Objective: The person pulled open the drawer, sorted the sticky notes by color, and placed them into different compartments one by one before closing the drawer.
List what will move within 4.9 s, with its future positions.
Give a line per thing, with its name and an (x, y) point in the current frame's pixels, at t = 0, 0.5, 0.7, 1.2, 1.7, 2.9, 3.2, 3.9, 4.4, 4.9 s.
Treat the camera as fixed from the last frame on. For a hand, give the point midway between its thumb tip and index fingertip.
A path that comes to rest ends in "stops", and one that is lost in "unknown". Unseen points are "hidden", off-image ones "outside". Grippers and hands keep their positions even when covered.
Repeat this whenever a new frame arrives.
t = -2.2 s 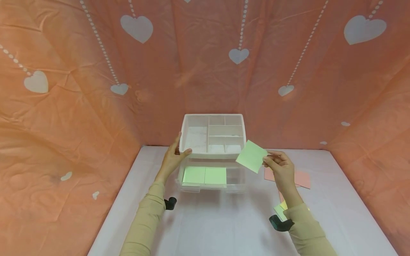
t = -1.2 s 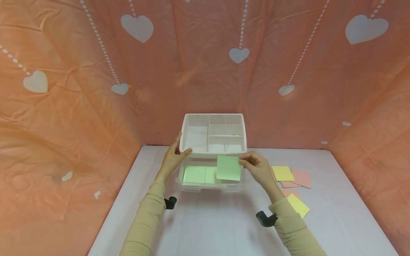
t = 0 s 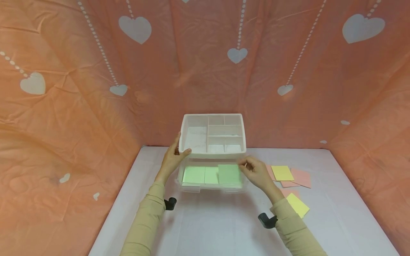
clear plastic drawer: (211, 176) (211, 176) (211, 176) (211, 176) (211, 176) (211, 176) (211, 176) (212, 174) (212, 168) (213, 164)
right hand: (237, 166) (237, 167) (237, 167) (236, 167) (235, 167) (213, 194) (210, 196) (209, 189) (209, 178) (208, 172)

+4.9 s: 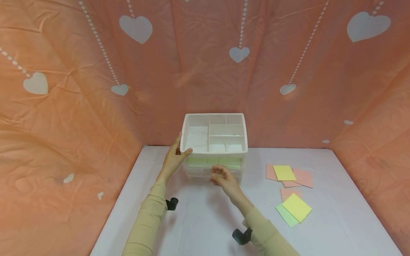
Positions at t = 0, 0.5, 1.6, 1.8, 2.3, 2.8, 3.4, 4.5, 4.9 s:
right hand: (210, 172) (211, 168) (215, 176) (214, 175) (214, 177) (216, 179) (216, 181) (217, 183) (215, 186)

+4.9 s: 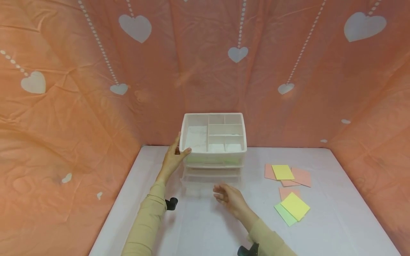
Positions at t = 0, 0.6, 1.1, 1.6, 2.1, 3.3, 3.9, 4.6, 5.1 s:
right hand: (214, 185) (215, 194) (215, 199) (216, 198) (215, 199) (287, 188) (298, 205) (300, 211) (302, 209)

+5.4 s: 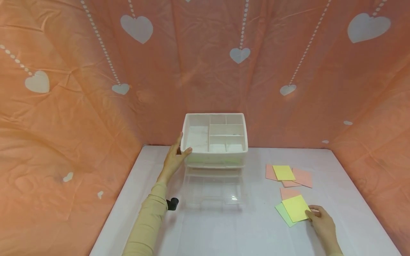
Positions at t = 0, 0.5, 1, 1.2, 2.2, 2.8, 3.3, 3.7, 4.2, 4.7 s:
yellow sticky note pad: (297, 208) (293, 198) (276, 184) (266, 179) (208, 181) (198, 185) stops
right hand: (306, 208) (302, 198) (286, 183) (275, 177) (214, 172) (205, 175) (204, 178) (204, 179) (205, 177) (231, 170)

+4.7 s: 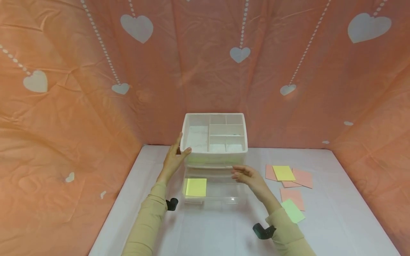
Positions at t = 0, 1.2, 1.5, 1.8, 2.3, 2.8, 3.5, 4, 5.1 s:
yellow sticky note pad: (284, 173) (284, 173) (284, 173) (284, 174) (284, 174) (284, 174) (288, 174) (286, 169) (263, 159)
right hand: (231, 171) (286, 176) (288, 179) (288, 180) (289, 182) (292, 184) (296, 182) (295, 176) (273, 161)

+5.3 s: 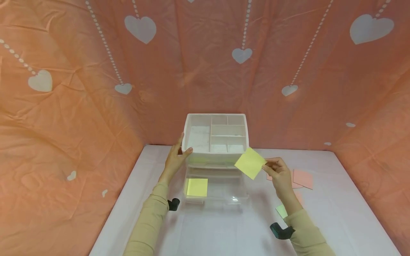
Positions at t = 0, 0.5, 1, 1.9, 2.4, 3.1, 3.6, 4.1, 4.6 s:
yellow sticky note pad: (250, 163) (226, 175) (219, 186) stops
right hand: (261, 163) (236, 173) (225, 180) (223, 182) (223, 179) (218, 196) (214, 207) (213, 203) (212, 193)

